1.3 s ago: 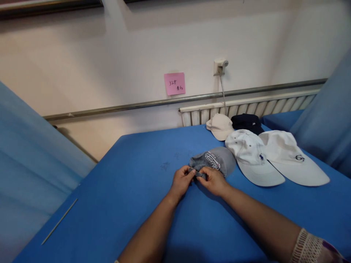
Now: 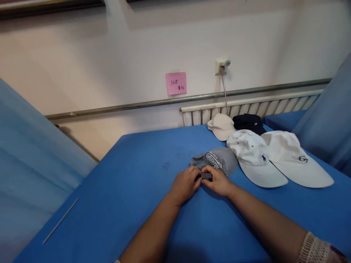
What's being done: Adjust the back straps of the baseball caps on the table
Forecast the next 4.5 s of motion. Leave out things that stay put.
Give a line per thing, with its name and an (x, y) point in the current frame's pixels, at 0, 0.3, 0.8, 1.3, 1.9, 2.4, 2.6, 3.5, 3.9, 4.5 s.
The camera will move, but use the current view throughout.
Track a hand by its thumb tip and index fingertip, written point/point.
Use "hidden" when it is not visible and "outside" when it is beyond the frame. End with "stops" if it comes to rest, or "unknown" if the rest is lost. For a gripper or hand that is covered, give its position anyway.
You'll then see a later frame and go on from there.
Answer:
left hand: (200, 180)/(202, 177) (198, 179)/(199, 177) (199, 179)/(202, 177) (197, 179)/(199, 179) (200, 178)/(204, 176) (200, 175)/(202, 174) (199, 175)/(201, 175) (195, 173)/(196, 174) (197, 176)/(202, 168) (196, 175)/(198, 175)

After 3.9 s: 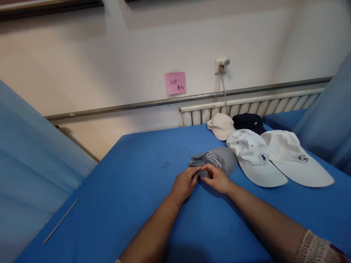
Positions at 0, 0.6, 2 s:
left hand: (197, 176)/(202, 168) (196, 175)/(198, 175) (194, 179)/(199, 173)

